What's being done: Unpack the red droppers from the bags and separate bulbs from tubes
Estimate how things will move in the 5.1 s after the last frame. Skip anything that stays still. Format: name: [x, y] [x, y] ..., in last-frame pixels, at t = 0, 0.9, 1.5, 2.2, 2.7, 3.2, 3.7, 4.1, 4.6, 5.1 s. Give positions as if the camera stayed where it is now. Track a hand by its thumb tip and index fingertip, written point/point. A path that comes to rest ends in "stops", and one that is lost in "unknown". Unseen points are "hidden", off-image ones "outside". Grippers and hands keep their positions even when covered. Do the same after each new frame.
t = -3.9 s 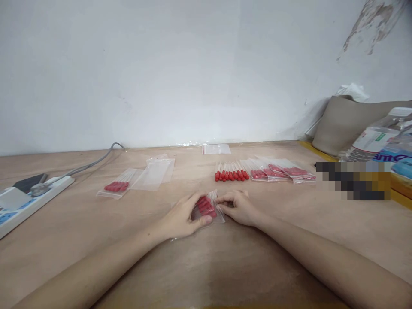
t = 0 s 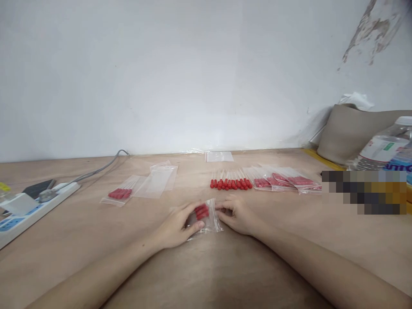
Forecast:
clear zip bag of red droppers: [201, 217] [203, 224] [202, 226] [202, 226] [201, 226] [189, 232] stops
bunch of red-bulb droppers: [201, 214] [206, 221] [203, 225] [209, 222] [213, 218] [237, 182] [215, 176] [218, 180] hidden hidden
single red-bulb dropper: hidden hidden [209, 181] [209, 181] [209, 181] [209, 181] [209, 182] [208, 180] [202, 175] [199, 180]
left hand: [203, 224]/[206, 204] [206, 237]/[208, 205] unknown
right hand: [218, 212]/[213, 214] [213, 232]/[212, 219] [214, 234]/[212, 219] [215, 231]/[217, 218] [214, 224]/[212, 220] [248, 176]/[247, 176] [213, 177]/[210, 177] [222, 183]/[220, 182] [231, 200]/[229, 201] [231, 201]/[229, 202]

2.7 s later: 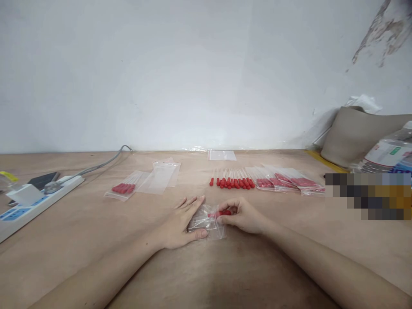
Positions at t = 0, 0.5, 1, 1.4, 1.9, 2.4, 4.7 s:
clear zip bag of red droppers: [204, 222] [157, 177] stops
bunch of red-bulb droppers: [216, 215] [240, 181] [217, 174] [221, 178] hidden hidden hidden
single red-bulb dropper: [212, 179] [212, 179] [212, 180] [211, 178] [205, 173] [201, 178] [207, 177]
left hand: [204, 234]/[204, 198] [192, 226]/[193, 192] [215, 174]/[215, 175] [216, 175]/[215, 175] [209, 176]/[206, 174] [210, 179]/[204, 177] unknown
right hand: [217, 222]/[214, 217] [252, 175]/[250, 175] [216, 175]/[213, 175] [225, 182]/[223, 180] [234, 198]/[231, 199] [233, 199]/[231, 200] [220, 225]/[214, 220]

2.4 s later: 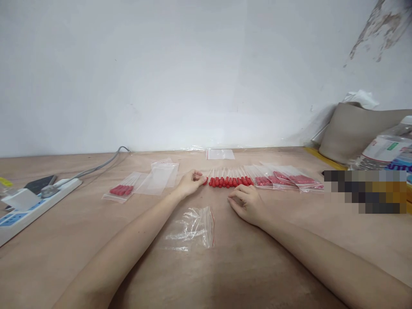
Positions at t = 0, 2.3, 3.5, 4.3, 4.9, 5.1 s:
clear zip bag of red droppers: [124, 187] hidden [214, 217] [212, 224] [214, 226] [214, 221]
right hand: [232, 198]/[230, 200] [220, 225]/[213, 220] [227, 211]/[226, 194] [224, 205]/[227, 190] [230, 204]/[229, 207] [231, 203]/[228, 202]

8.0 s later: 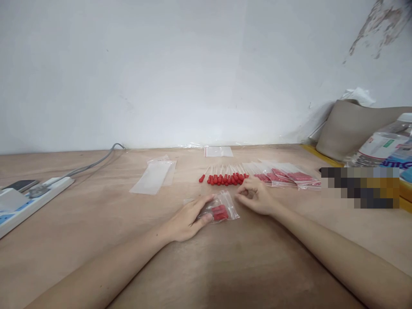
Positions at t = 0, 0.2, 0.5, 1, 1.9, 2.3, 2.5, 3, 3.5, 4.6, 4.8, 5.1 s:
clear zip bag of red droppers: [217, 209] [217, 210] [216, 211] [216, 211] [216, 210] [216, 210] [217, 210] [215, 210] [217, 208] [213, 218] [213, 220] [192, 210]
clear zip bag of red droppers: [298, 176] [298, 176] [298, 176] [298, 176] [298, 176] [298, 176] [298, 176] [298, 176] [298, 176] [298, 176] [294, 176] [288, 175]
pair of red-bulb droppers: hidden hidden [217, 211] [219, 210] [255, 156] [244, 174] [244, 173] hidden hidden hidden hidden hidden
single red-bulb dropper: hidden hidden hidden hidden [217, 216] [217, 216] [217, 216] [217, 215] [224, 199] [244, 173] hidden hidden
left hand: [211, 217]/[216, 197] [210, 217]/[216, 196] [210, 217]/[217, 197] [209, 215]/[216, 197] [210, 216]/[216, 198] [210, 216]/[217, 199] [210, 217]/[217, 199] [210, 217]/[216, 197] [210, 218]/[216, 194] [211, 209]/[209, 201] [208, 211]/[200, 205] [189, 195]/[189, 194]
right hand: [236, 194]/[238, 197] [229, 212]/[225, 208] [225, 221]/[224, 212] [225, 218]/[225, 208] [265, 162]/[264, 157] [249, 177]/[243, 174] [250, 172]/[247, 170] [225, 222]/[226, 219] [232, 195]/[234, 198] [248, 165]/[251, 165] [267, 167]/[272, 163] [281, 176]/[280, 173]

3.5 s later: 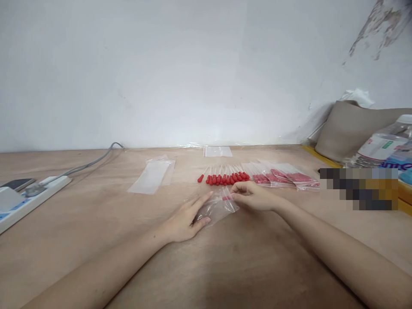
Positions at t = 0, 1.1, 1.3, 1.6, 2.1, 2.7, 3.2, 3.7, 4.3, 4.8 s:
clear zip bag of red droppers: [215, 209] [211, 219] [211, 220] [190, 210] [153, 177] stops
clear zip bag of red droppers: [297, 177] [297, 177] [293, 176] [286, 176] [271, 162] [208, 227] [216, 211] [219, 214] stops
single red-bulb dropper: [223, 199] [243, 173] hidden hidden hidden hidden hidden hidden hidden hidden
left hand: [208, 218]/[214, 194] [209, 209]/[207, 201] [206, 211]/[198, 205] [187, 195]/[188, 194] [162, 175]/[162, 169] [212, 217]/[218, 210] [206, 209]/[203, 196] [212, 213]/[211, 208] [209, 210]/[209, 208] [212, 209]/[210, 209]
right hand: [230, 195]/[233, 198] [247, 165]/[250, 166] [266, 167]/[271, 163] [280, 176]/[278, 174] [271, 162]/[268, 152] [225, 210]/[223, 194] [225, 219]/[226, 215] [218, 210]/[212, 209] [208, 207]/[206, 210] [210, 207]/[205, 211]

